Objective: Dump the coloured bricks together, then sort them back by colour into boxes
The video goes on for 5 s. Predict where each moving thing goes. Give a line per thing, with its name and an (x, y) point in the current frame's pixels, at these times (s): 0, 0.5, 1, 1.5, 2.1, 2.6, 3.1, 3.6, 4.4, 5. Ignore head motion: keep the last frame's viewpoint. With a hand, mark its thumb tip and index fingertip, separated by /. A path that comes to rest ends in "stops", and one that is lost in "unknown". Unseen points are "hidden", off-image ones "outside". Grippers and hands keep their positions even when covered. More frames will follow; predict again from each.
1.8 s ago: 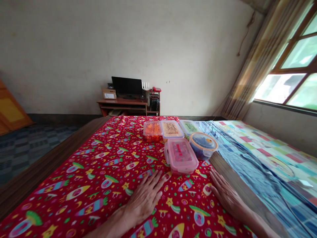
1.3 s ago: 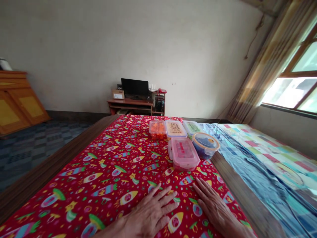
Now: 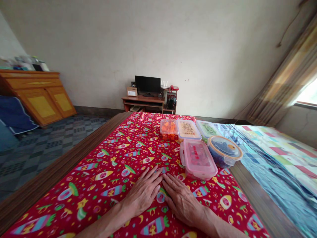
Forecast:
left hand: (159, 187)/(167, 176) (158, 186)/(165, 176) (158, 186)/(164, 178) (158, 186)/(164, 177) (158, 186)/(164, 177) (157, 186)/(164, 177) (157, 186)/(164, 177) (157, 186)/(164, 177) (156, 169)/(161, 168) (166, 128)/(162, 131)

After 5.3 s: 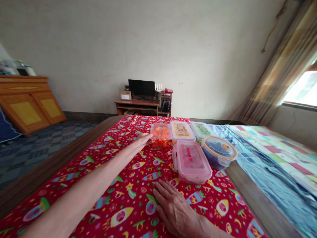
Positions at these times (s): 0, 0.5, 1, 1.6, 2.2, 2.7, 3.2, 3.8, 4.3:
clear plastic box: (160, 137) (146, 179) (148, 190) stops
clear plastic lid: (160, 132) (145, 176) (147, 187) (147, 185) (145, 186) (143, 187) (172, 169) (192, 157) (191, 158)
orange bricks: (160, 135) (145, 179) (147, 188) stops
left hand: (155, 134)/(152, 137) (129, 185)/(123, 195) (129, 172)/(129, 177) (132, 164)/(134, 161) (128, 164)/(131, 163) (126, 159)/(131, 158) (130, 165)/(133, 162) (129, 168)/(134, 163) (129, 169)/(134, 165)
right hand: (157, 208)/(150, 191) (170, 190)/(164, 177) (164, 178)/(165, 183) (164, 173)/(165, 179) (161, 174)/(159, 179) (161, 173)/(163, 184) unknown

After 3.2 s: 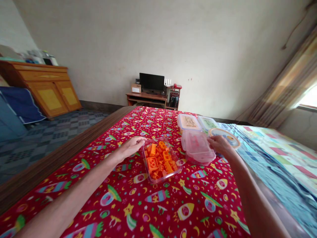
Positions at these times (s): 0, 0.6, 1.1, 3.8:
clear plastic box: (160, 161) (160, 162) (161, 162) (146, 120)
clear plastic lid: (181, 148) (198, 143) (197, 143) hidden
orange bricks: (160, 160) (160, 160) (160, 160) (127, 148)
left hand: (147, 141)/(148, 141) (147, 144)/(149, 143) (147, 144)/(149, 143) (135, 180)/(145, 166)

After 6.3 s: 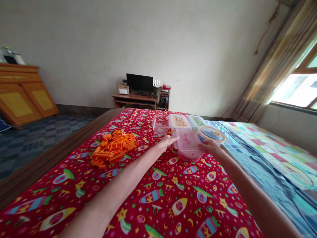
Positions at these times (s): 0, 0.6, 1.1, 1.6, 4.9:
clear plastic lid: (188, 141) (189, 136) (188, 136) (185, 136) (157, 163)
pink clip lid: (188, 143) (189, 139) (188, 140) (184, 140) (157, 165)
pinkish rectangular box: (189, 152) (189, 152) (189, 152) (189, 152) (128, 126)
red bricks: hidden (186, 145) (186, 145) (186, 145) (108, 143)
left hand: (181, 137)/(178, 142) (178, 136)/(176, 136) (180, 134)/(177, 135) (176, 132)/(174, 131) (123, 137)/(123, 129)
right hand: (198, 144)/(200, 149) (197, 142)/(198, 138) (197, 142)/(195, 140) (199, 138)/(196, 138) (130, 129)/(132, 131)

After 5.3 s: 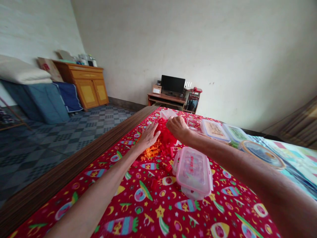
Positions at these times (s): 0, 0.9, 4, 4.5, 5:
pinkish rectangular box: (168, 120) (169, 118) (256, 166) stops
round orange-rimmed lid: (262, 154) (262, 154) (260, 152) (249, 150) (236, 147)
round clear container: hidden hidden (257, 163) (248, 162) (236, 159)
blue bricks: hidden hidden (256, 160) (247, 158) (235, 155)
left hand: (159, 132)/(158, 124) (167, 138)/(169, 136) (145, 129)/(146, 128) stops
right hand: (171, 127)/(170, 129) (175, 124)/(173, 127) (276, 159)/(281, 163) unknown

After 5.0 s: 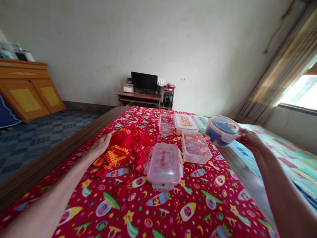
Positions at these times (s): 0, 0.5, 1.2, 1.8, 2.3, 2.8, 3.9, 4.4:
round orange-rimmed lid: (200, 135) (186, 134) (173, 147) (171, 138) (165, 151) (174, 196) (174, 192) (174, 192)
round clear container: (198, 146) (183, 146) (171, 161) (171, 157) (171, 157) (168, 140) (137, 119) (140, 117)
blue bricks: (197, 142) (183, 141) (171, 155) (166, 151) (166, 151) (169, 138) (135, 142) (141, 144)
left hand: (110, 134)/(112, 132) (141, 126)/(149, 128) (157, 150)/(153, 151) (156, 140)/(150, 142) (148, 140)/(141, 139) (162, 168)/(157, 163) (128, 133)/(130, 128) (131, 135)/(133, 125)

